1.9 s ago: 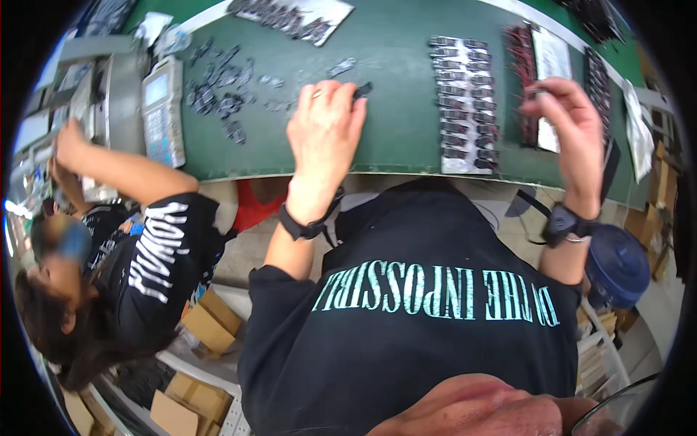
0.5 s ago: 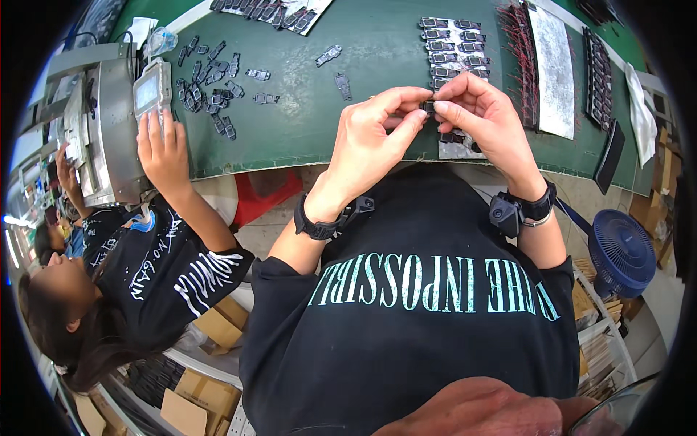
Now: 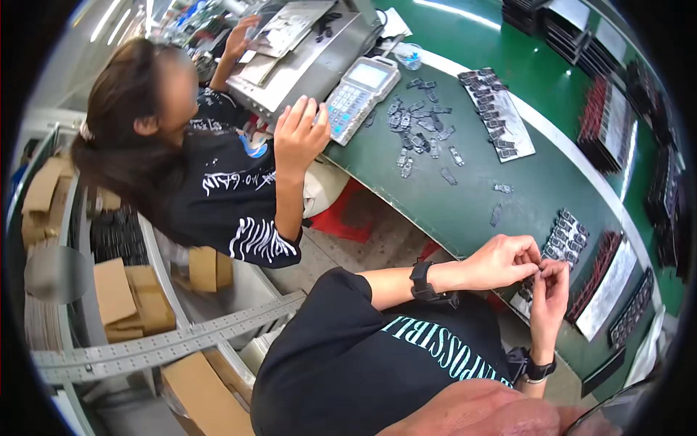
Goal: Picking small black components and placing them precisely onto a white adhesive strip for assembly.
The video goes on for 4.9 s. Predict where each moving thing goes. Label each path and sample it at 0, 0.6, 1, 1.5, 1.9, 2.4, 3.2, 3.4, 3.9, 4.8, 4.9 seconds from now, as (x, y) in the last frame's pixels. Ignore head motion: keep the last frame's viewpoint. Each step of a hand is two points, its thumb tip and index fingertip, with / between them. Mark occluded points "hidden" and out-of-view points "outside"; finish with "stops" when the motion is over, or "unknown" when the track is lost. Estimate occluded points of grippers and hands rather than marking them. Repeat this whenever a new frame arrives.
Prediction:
black plastic housing: (540, 267) hidden hidden hidden (518, 302) stops
black plastic housing: (495, 215) (495, 215) (495, 215) (495, 215) (495, 215) (495, 215) (495, 215) (495, 215) (513, 229) (539, 254) (538, 253)
small black wired speaker: hidden hidden hidden hidden hidden hidden hidden hidden (532, 236) (544, 257) (544, 256)
left hand: (532, 266)/(533, 260) (535, 272)/(531, 263) (531, 270)/(526, 260) (515, 289)/(509, 283) (511, 298)/(502, 292) (512, 293)/(499, 287) (486, 401)/(493, 385) (502, 219)/(497, 211) (497, 215)/(500, 201) (535, 249)/(538, 245) (536, 249)/(538, 245)
right hand: (537, 274)/(543, 273) (542, 273)/(547, 261) (540, 266)/(540, 258) (528, 289)/(530, 280) (589, 327)/(593, 315) (624, 312)/(627, 303) (635, 240)/(637, 232) (652, 269)/(654, 254) (551, 244)/(543, 224) (547, 266)/(550, 257) (549, 265)/(552, 257)

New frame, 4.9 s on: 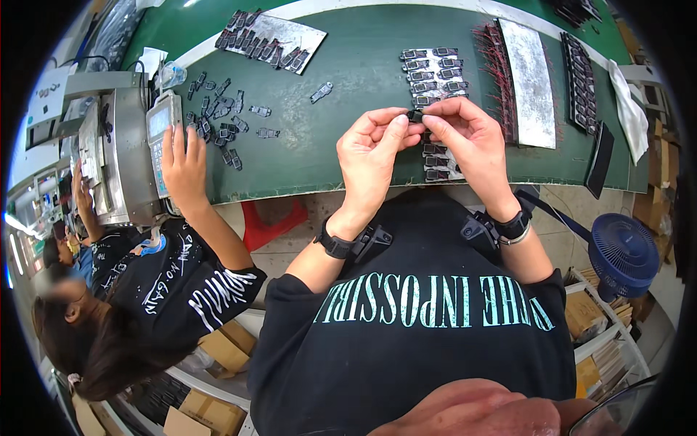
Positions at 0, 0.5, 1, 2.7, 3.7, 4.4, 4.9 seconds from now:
white metal plate: (529, 82) (529, 82) (529, 82) (459, 96) (441, 107) stops
black plastic housing: (415, 116) (418, 126) (422, 126) (358, 108) (452, 49) (445, 52) (445, 52)
black plastic housing: (321, 92) (321, 92) (321, 92) (321, 92) (321, 92) (323, 92) (342, 85)
left hand: (400, 118)/(403, 110) (403, 129)/(405, 122) (410, 135)/(410, 126) (346, 119)/(349, 113) (440, 43)/(431, 43) (309, 95)/(302, 89) (344, 95)/(346, 82)
right hand: (430, 119)/(428, 108) (428, 129)/(426, 120) (426, 133)/(424, 117) (481, 160)/(465, 144) (562, 100)/(558, 83) (532, 34)/(530, 29) (545, 78)/(530, 60)

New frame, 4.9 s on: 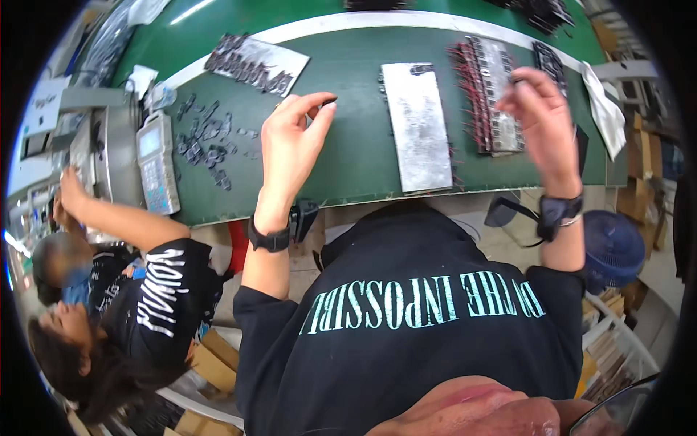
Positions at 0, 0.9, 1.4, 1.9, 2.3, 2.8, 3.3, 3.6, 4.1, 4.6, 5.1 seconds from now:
black plastic housing: (329, 101) (402, 127) (398, 122) (402, 126) (405, 130) (408, 134) (402, 136) (406, 143) (400, 145) stops
small black wired speaker: (514, 83) (420, 121) (407, 127) hidden hidden hidden hidden hidden hidden hidden hidden
left hand: (331, 111)/(332, 99) (387, 125)/(396, 123) (386, 123)/(394, 123) (391, 130)/(397, 124) (395, 136)/(400, 130) (402, 140)/(405, 136) (391, 139)/(394, 136) (395, 147)/(398, 143) (393, 148)/(395, 141) (384, 149)/(391, 145) (386, 150)/(394, 139)
right hand: (521, 87)/(506, 71) (423, 126)/(418, 118) (419, 133)/(416, 118) (417, 135)/(418, 123) (418, 132)/(414, 123) (421, 134)/(419, 125) (420, 144)/(415, 126) (418, 145)/(410, 133) (412, 145)/(401, 136) (412, 143)/(399, 128) (413, 150)/(402, 139)

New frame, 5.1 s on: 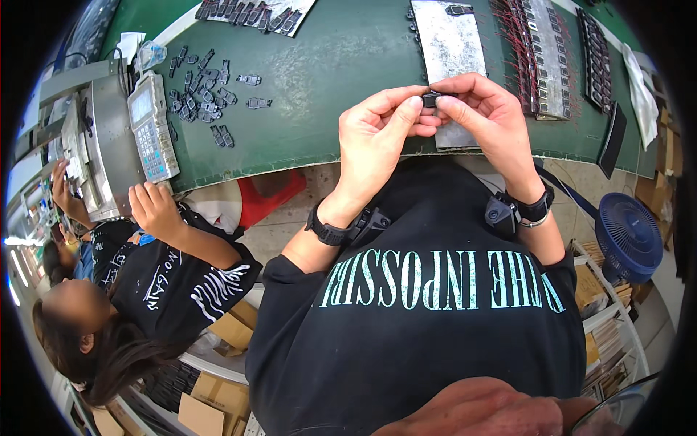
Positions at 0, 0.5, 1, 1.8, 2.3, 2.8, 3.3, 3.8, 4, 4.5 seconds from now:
black plastic housing: (430, 99) (427, 103) (427, 102) (421, 101) (464, 36) (478, 23) (462, 18) stops
pile of black plastic housings: (200, 95) (200, 95) (200, 95) (200, 95) (200, 95) (200, 95) (209, 83) (282, 86) (282, 87) (288, 81)
left hand: (414, 100)/(422, 88) (411, 99)/(418, 93) (409, 99)/(418, 91) (420, 108)/(412, 91) (413, 107)/(415, 90) (315, 91)/(295, 68) (239, 50)/(199, 41) (301, 87)/(245, 63) (288, 121)/(231, 108) (338, 83)/(292, 52)
right hand: (446, 102)/(432, 88) (438, 105)/(427, 90) (439, 105)/(429, 90) (441, 100)/(436, 87) (476, 41)/(476, 31) (489, 30)/(485, 11) (520, 58)/(511, 41) (561, 85)/(553, 65) (589, 85)/(582, 69) (585, 47)/(577, 36)

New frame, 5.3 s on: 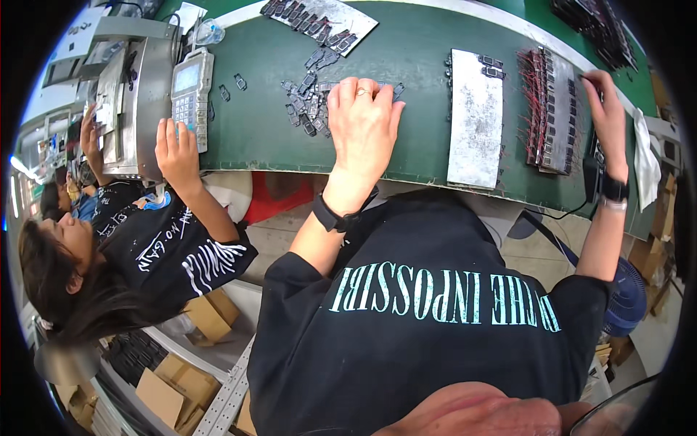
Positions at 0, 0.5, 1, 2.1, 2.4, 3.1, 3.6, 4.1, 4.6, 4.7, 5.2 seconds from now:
black plastic housing: hidden hidden (473, 144) (460, 143) (459, 145) (462, 147) (465, 150) (467, 151) (476, 110) (492, 96) (496, 84)
small black wired speaker: hidden (506, 148) (481, 151) hidden hidden hidden hidden hidden hidden hidden hidden
left hand: (395, 104)/(389, 95) (426, 118)/(427, 105) (459, 153)/(463, 137) (452, 154)/(457, 129) (452, 155)/(456, 132) (458, 156)/(460, 141) (459, 159)/(462, 143) (458, 148)/(463, 140) (456, 134)/(454, 111) (453, 134)/(449, 107) (403, 105)/(410, 92)
right hand: (590, 88)/(589, 77) (518, 152)/(512, 138) (489, 157)/(483, 147) (471, 147)/(470, 139) (469, 147)/(470, 138) (476, 157)/(476, 143) (480, 162)/(478, 147) (476, 160)/(475, 146) (487, 121)/(488, 112) (497, 105)/(499, 98) (533, 100)/(533, 82)

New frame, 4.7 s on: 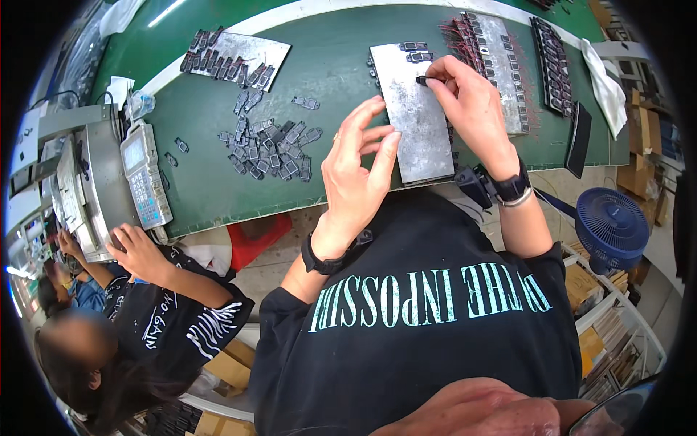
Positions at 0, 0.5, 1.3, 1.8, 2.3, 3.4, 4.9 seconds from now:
black plastic housing: (306, 102) (306, 102) (380, 101) (389, 104) (399, 120) (392, 131) (403, 159)
small black wired speaker: hidden hidden (514, 41) (400, 122) (408, 134) (331, 116) (331, 116)
left hand: (392, 135)/(380, 109) (335, 121)/(338, 106) (364, 96)/(366, 82) (373, 103)/(374, 104) (385, 124)/(389, 121) (381, 133)/(386, 127) (392, 151)/(392, 149)
right hand: (432, 87)/(432, 79) (468, 69)/(462, 51) (516, 40)/(514, 30) (413, 119)/(406, 108) (411, 117)/(406, 104) (407, 135)/(403, 127) (415, 156)/(406, 141)

